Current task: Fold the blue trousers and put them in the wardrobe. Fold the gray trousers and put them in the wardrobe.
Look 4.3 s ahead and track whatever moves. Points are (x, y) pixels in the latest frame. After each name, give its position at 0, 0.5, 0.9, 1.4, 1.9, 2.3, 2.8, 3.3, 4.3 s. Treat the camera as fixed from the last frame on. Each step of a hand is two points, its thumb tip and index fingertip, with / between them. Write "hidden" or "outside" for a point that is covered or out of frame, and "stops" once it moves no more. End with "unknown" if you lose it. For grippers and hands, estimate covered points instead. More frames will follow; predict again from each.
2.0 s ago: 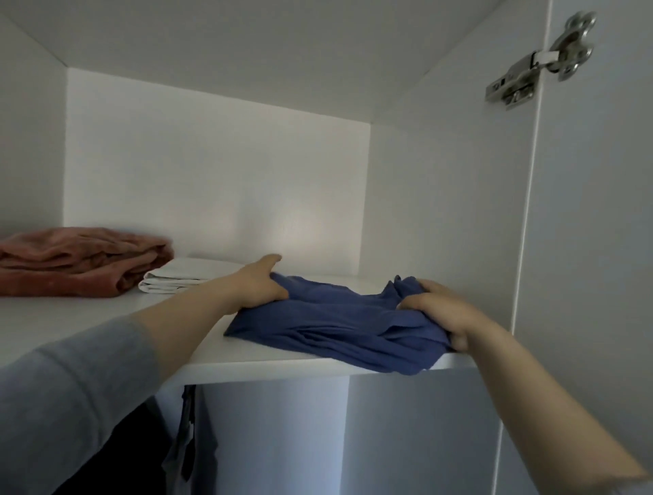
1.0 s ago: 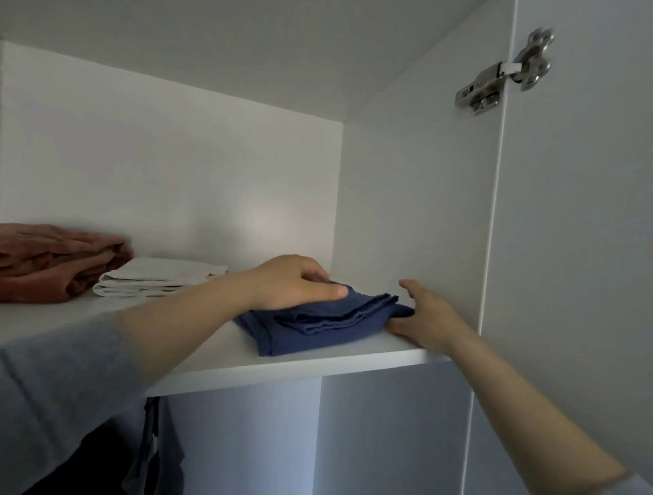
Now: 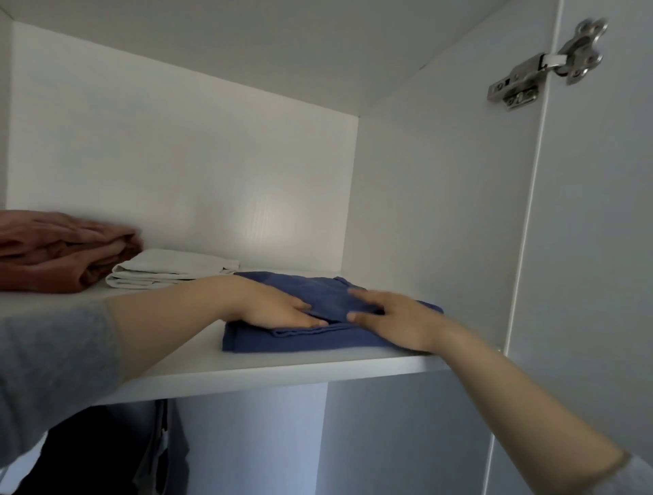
blue trousers: (326, 309) (324, 293) (316, 283) (311, 279) (296, 276) (296, 276) hidden hidden hidden
left hand: (329, 321)/(324, 313) (304, 304)/(321, 293) (291, 288)/(307, 278) (287, 280)/(277, 286) (365, 309)/(350, 314) (633, 395)/(608, 356) unknown
right hand: (348, 311)/(343, 293) (337, 299)/(332, 304) (331, 289)/(327, 297) (325, 277)/(329, 290) (407, 285)/(402, 282) outside unknown

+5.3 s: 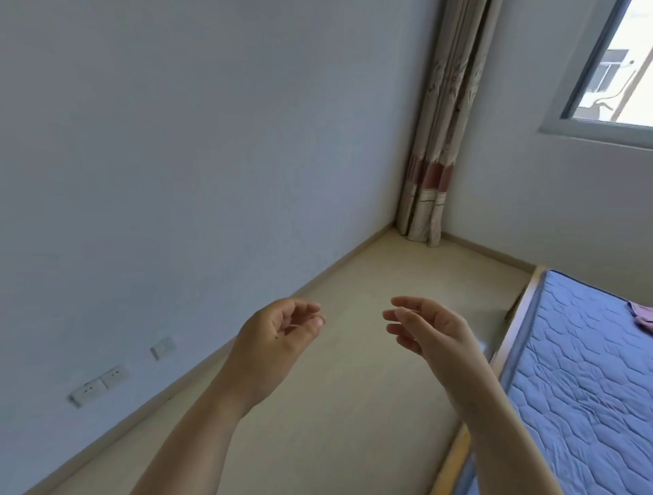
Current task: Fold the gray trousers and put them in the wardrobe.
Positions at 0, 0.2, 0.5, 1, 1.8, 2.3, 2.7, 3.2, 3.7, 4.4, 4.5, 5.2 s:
left hand: (318, 316)/(322, 308) (329, 262)/(334, 256) (354, 215)/(359, 212) (437, 200)/(441, 198) (524, 175)/(529, 175) (582, 182)/(587, 182) (619, 186)/(623, 186) outside outside outside outside outside
right hand: (400, 312)/(390, 301) (396, 268)/(391, 261) (408, 231)/(404, 226) (477, 215)/(476, 212) (554, 197)/(554, 197) (618, 207)/(618, 207) (644, 216)/(644, 215) outside outside outside outside outside

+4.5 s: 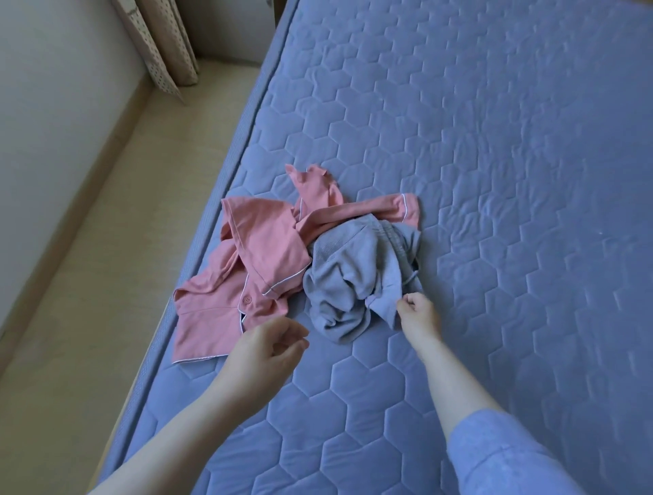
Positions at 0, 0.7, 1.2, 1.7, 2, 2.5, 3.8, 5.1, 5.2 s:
gray short trousers: (359, 277) outside hidden hidden hidden hidden hidden hidden hidden
left hand: (300, 345)/(307, 339) (273, 323)/(286, 319) unknown

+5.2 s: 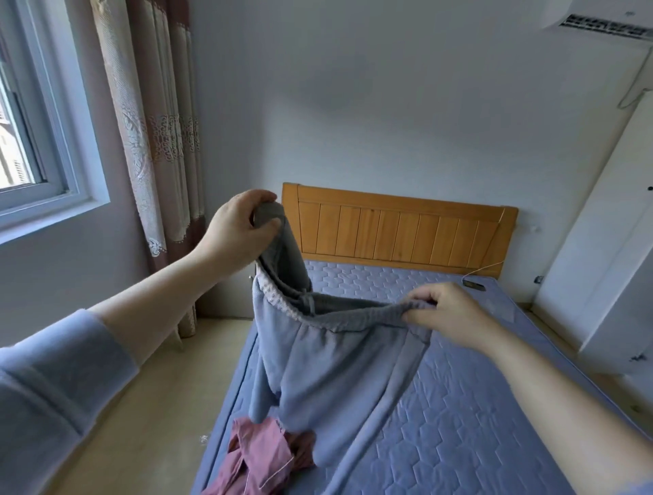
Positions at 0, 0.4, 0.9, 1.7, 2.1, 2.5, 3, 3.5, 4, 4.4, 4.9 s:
gray short trousers: (329, 362) (341, 366) (354, 363) (320, 403) (296, 400) (316, 406) (339, 401) (283, 413) (293, 385) (354, 473) outside
left hand: (272, 216)/(272, 196) (251, 276)/(235, 273) (296, 286)/(290, 288) (323, 334)/(320, 324) (295, 316)/(295, 310) (279, 328)/(279, 318) (327, 359)/(327, 281) (319, 351)/(303, 335) (308, 324)/(297, 311) (326, 412)/(309, 399) outside
right hand: (402, 317)/(395, 314) (436, 277)/(445, 279) (423, 290)/(441, 296) (357, 303)/(339, 298) (366, 371)/(377, 361) (365, 323)/(386, 324) (325, 313)/(337, 294) (366, 378)/(370, 387) (369, 392)/(367, 406) (446, 458)/(438, 469) outside

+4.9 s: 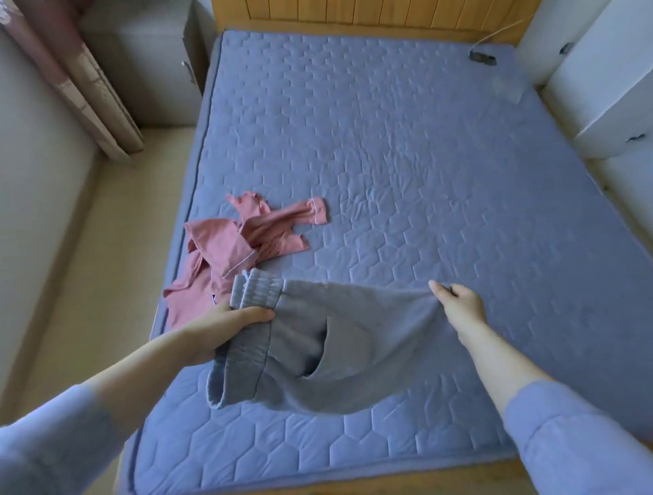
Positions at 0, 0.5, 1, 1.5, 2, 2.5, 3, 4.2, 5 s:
gray short trousers: (332, 342) (218, 382) (217, 373) (224, 370) (236, 353) (263, 360) (267, 362) (264, 325) hidden
left hand: (273, 313)/(272, 305) (146, 398)/(147, 399) (141, 388)/(138, 390) (148, 381)/(146, 381) (207, 354)/(200, 356) (241, 363)/(241, 366) (243, 370)/(235, 379) (227, 292)/(222, 277) unknown
right hand: (431, 282)/(437, 305) (253, 301)/(261, 306) (222, 365)/(221, 360) (218, 372)/(220, 363) (267, 363)/(264, 362) (295, 365)/(302, 365) (295, 363)/(311, 355) (304, 317)/(321, 291) unknown

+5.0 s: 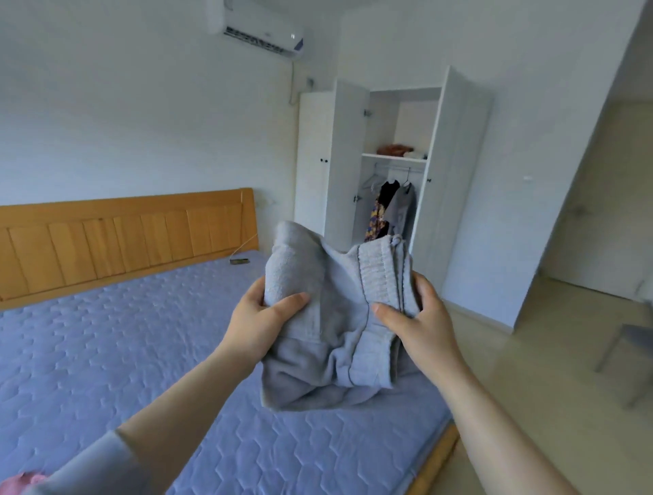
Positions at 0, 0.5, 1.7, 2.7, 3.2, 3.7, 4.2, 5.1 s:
gray short trousers: (339, 318) (492, 256) (589, 208) (551, 194) (494, 189) (459, 186) (413, 184) (368, 175)
left hand: (307, 293)/(294, 278) (466, 232)/(454, 221) (573, 194)/(564, 187) (544, 183)/(533, 179) (487, 181)/(479, 177) (454, 180)/(445, 177) (409, 177)/(400, 175) (363, 168)/(357, 166)
right hand: (374, 306)/(386, 274) (524, 250)/(547, 221) (610, 204)/(627, 186) (562, 189)/(569, 177) (501, 183)/(503, 173) (464, 179)/(460, 170) (417, 177)/(412, 168) (372, 171)/(373, 164)

